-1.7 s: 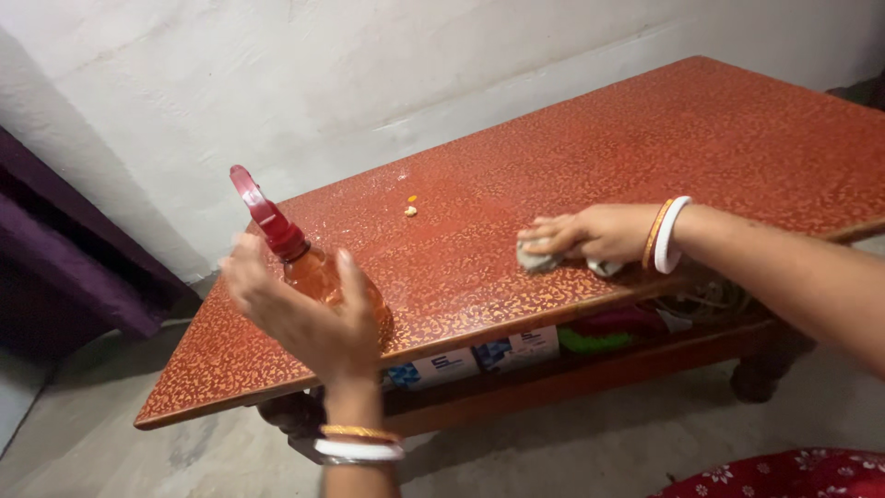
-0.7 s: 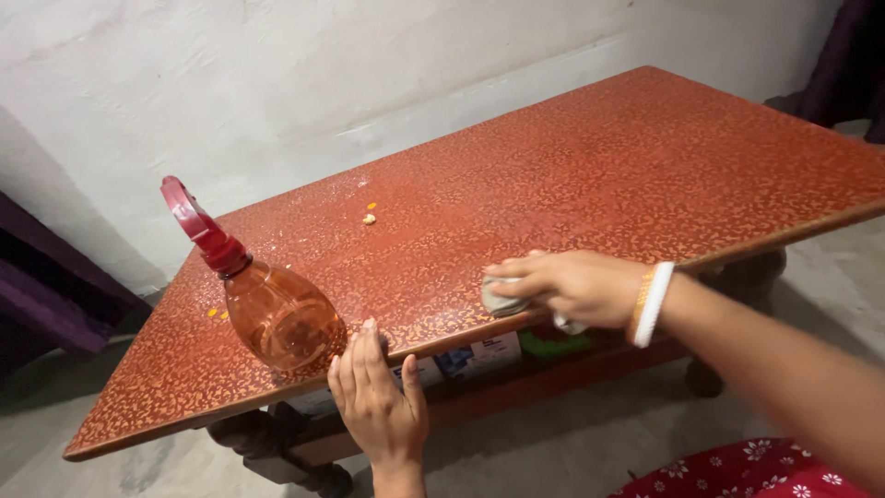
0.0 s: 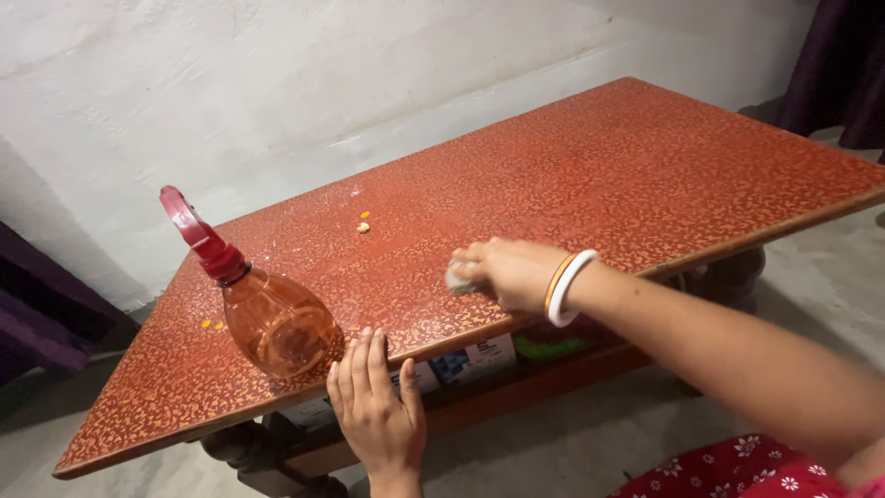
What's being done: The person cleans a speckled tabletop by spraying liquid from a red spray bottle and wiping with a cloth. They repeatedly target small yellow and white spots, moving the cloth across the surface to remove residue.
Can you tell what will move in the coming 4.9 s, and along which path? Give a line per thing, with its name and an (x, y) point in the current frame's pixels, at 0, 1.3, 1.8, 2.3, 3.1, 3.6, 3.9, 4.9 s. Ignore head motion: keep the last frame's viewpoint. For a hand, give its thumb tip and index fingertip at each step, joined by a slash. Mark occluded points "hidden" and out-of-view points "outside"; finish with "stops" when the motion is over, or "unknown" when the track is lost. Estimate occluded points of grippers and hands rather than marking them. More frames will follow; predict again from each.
small grey cloth: (463, 277) (532, 282) (606, 249) (462, 317) (546, 272) (464, 304) (475, 312) (455, 300)
left hand: (407, 360)/(376, 332) (402, 359)/(378, 332) (395, 358)/(371, 331) (396, 361)/(373, 335) (403, 359)/(371, 334) (402, 365)/(368, 338) (404, 362)/(368, 336) (401, 356)/(393, 306)
right hand: (497, 295)/(447, 269) (579, 297)/(519, 274) (650, 267)/(597, 239) (496, 335)/(455, 306) (584, 286)/(543, 259) (492, 314)/(458, 293) (505, 318)/(466, 302) (480, 304)/(440, 297)

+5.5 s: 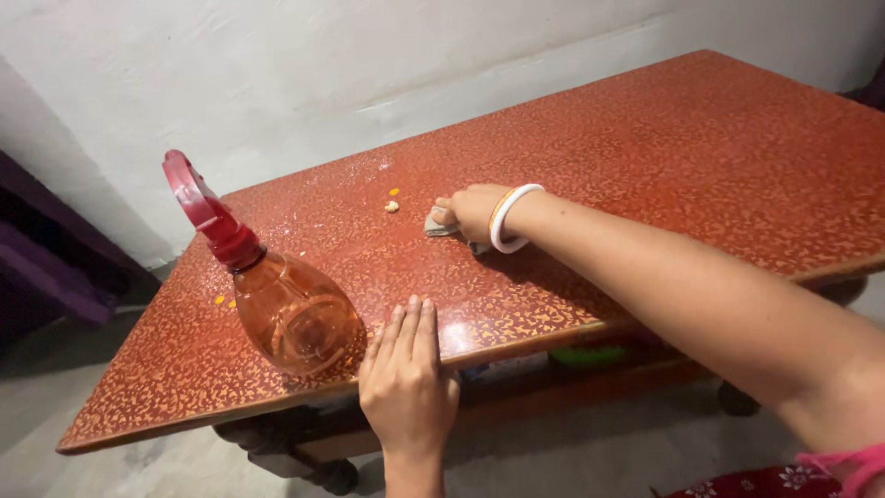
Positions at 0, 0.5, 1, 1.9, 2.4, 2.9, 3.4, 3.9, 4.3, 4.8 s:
orange spray bottle with red trigger head: (279, 296) (279, 296) (279, 296) (279, 296) (279, 296) (284, 301) (252, 403) (321, 491) outside outside
small grey cloth: (442, 224) (466, 267) (466, 273) (436, 281) (413, 265) (393, 301) (394, 312) (393, 314) (360, 315) (341, 292)
left hand: (424, 359)/(424, 303) (422, 367)/(424, 307) (421, 363)/(419, 302) (424, 366)/(420, 311) (407, 403)/(395, 367) (289, 240)/(184, 193) (241, 364)/(226, 341) (326, 455)/(301, 398) (308, 465)/(244, 395) (302, 474)/(243, 400)
right hand: (470, 231)/(436, 221) (504, 274)/(450, 267) (502, 281)/(450, 274) (482, 287)/(424, 284) (450, 269)/(407, 268) (439, 295)/(392, 307) (432, 299)/(387, 312) (429, 302)/(378, 315) (384, 312)/(343, 320) (370, 293)/(330, 296)

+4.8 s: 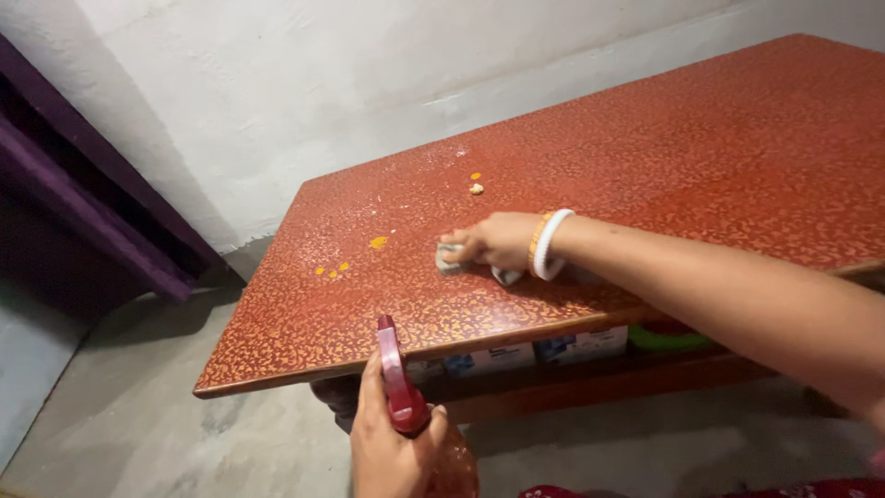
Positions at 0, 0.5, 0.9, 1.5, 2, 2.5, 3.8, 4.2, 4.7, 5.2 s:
small grey cloth: (452, 256) (443, 268) (428, 250) (423, 251) (464, 311) (392, 291) (384, 319) (477, 320) (410, 266) (489, 296)
left hand: (438, 410)/(381, 343) (441, 415)/(382, 341) (435, 415)/(380, 340) (444, 418)/(380, 344) (447, 415)/(382, 340) (450, 418)/(381, 340) (449, 414)/(394, 361) (449, 413)/(376, 345) (447, 416)/(378, 348) (446, 420)/(379, 354)
right hand: (480, 257)/(441, 260) (469, 266)/(431, 272) (455, 253)/(418, 254) (452, 247)/(411, 254) (498, 298)/(451, 314) (428, 290)/(384, 297) (397, 336)/(354, 334) (525, 302)/(465, 334) (437, 265)/(401, 273) (520, 291)/(474, 306)

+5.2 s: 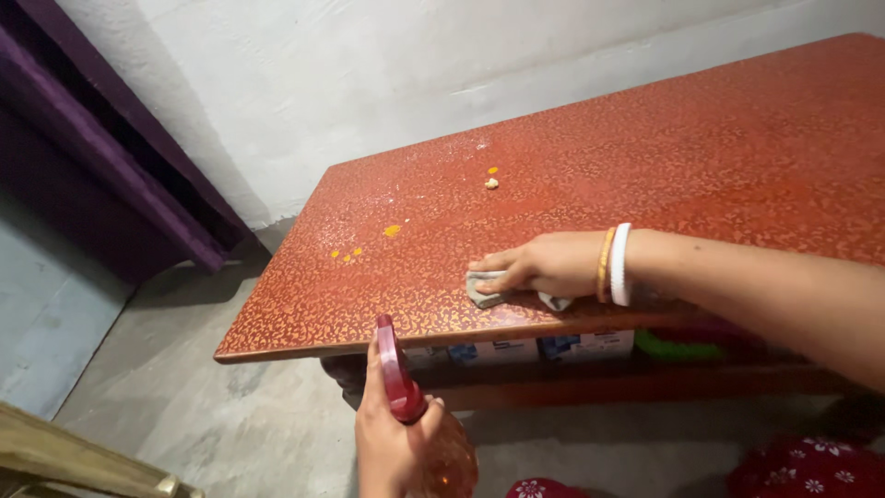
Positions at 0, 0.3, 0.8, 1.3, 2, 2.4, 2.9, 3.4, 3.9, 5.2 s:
orange spray bottle with red trigger head: (434, 441) (436, 435) (437, 434) (457, 441) (521, 361) (501, 308) (417, 261) (392, 263) (388, 253) (388, 253)
small grey cloth: (487, 286) (474, 253) (475, 235) (531, 243) (572, 222) (583, 221) (547, 212) (553, 221) (534, 205) (497, 186)
left hand: (433, 399)/(377, 330) (432, 397)/(372, 324) (439, 399)/(386, 327) (473, 412)/(408, 319) (569, 300)/(543, 276) (540, 250)/(525, 250) (441, 204)/(403, 176) (406, 204)/(333, 171) (528, 250)/(518, 234) (515, 250)/(508, 247)
right hand: (518, 284)/(472, 294) (509, 248)/(466, 257) (509, 240)/(469, 243) (568, 240)/(517, 247) (602, 223)/(564, 228) (601, 223)/(575, 228) (572, 214)/(539, 217) (574, 220)/(549, 223) (535, 210)/(530, 206) (512, 199)/(513, 194)

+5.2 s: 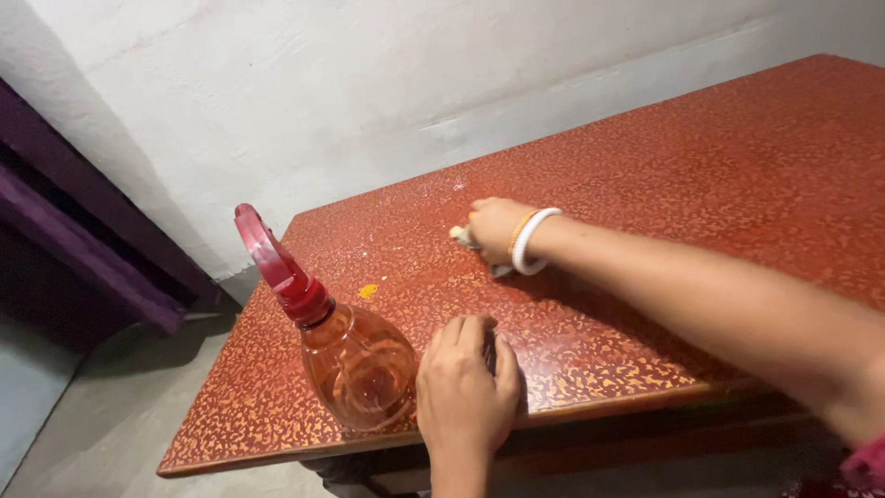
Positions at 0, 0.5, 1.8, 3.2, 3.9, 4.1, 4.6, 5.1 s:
small grey cloth: (470, 239) (522, 221) (486, 231) (464, 184) (431, 191) (452, 206) (437, 185) (410, 204)
left hand: (497, 336)/(489, 331) (501, 345)/(491, 330) (504, 345)/(494, 333) (504, 353)/(489, 326) (513, 355)/(497, 326) (518, 350)/(502, 321) (515, 355)/(495, 324) (501, 347)/(489, 321)
right hand: (489, 253)/(489, 246) (543, 230)/(533, 229) (507, 237)/(486, 239) (495, 186)/(458, 180) (461, 189)/(432, 192) (473, 205)/(448, 206) (466, 189)/(432, 186) (432, 194)/(408, 196)

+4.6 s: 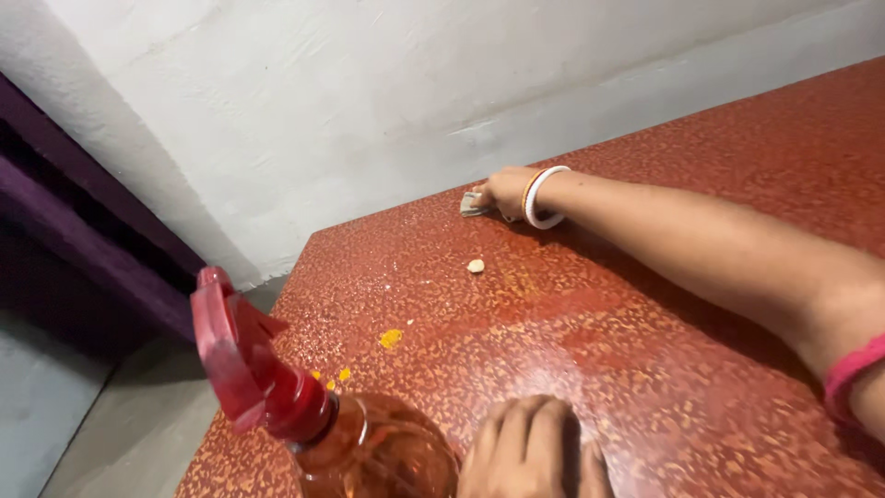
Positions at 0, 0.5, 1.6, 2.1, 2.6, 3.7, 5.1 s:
small grey cloth: (476, 203) (444, 227) (504, 248) (484, 288) (486, 253) (487, 276) (595, 274)
small whitish food crumb: (476, 266) (476, 266) (478, 261) (416, 299) stops
left hand: (582, 445)/(556, 401) (567, 440)/(550, 403) (573, 444)/(560, 428) (577, 443)/(560, 425) (575, 453)/(561, 433) (567, 452)/(557, 436) (566, 455)/(564, 454)
right hand: (509, 208)/(470, 205) (470, 215)/(443, 217) (539, 249)/(497, 249) (509, 296)/(475, 292) (489, 249)/(471, 247) (518, 300)/(496, 281) (604, 268)/(566, 254)

